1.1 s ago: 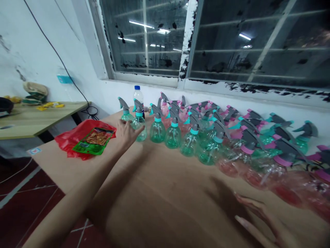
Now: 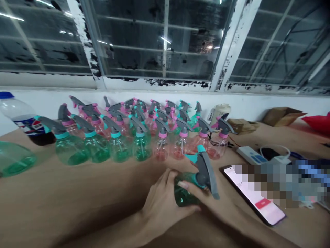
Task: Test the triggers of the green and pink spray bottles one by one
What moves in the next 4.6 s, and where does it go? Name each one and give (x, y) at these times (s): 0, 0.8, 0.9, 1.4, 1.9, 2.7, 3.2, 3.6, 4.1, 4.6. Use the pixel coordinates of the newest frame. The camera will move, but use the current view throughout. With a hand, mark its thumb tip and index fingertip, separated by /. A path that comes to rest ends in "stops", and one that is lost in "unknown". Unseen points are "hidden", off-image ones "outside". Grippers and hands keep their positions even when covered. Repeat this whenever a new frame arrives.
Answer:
green spray bottle with grey and teal trigger: (192, 185) (197, 186) (194, 184) (188, 181) (185, 180) (186, 184) stops
left hand: (195, 209)/(182, 183) (199, 217)/(188, 175) (191, 212)/(185, 175) (157, 189)/(162, 174) (157, 189)/(163, 177) (157, 189)/(163, 178) (157, 190)/(162, 178) (158, 191)/(162, 178) stops
right hand: (184, 183)/(189, 165) (188, 168)/(193, 164) (187, 168)/(191, 161) (181, 166)/(184, 161) (178, 166)/(182, 165) (179, 169)/(179, 162) (179, 168)/(176, 160) (179, 166)/(177, 166) (176, 171)/(178, 170) (176, 171)/(178, 172)

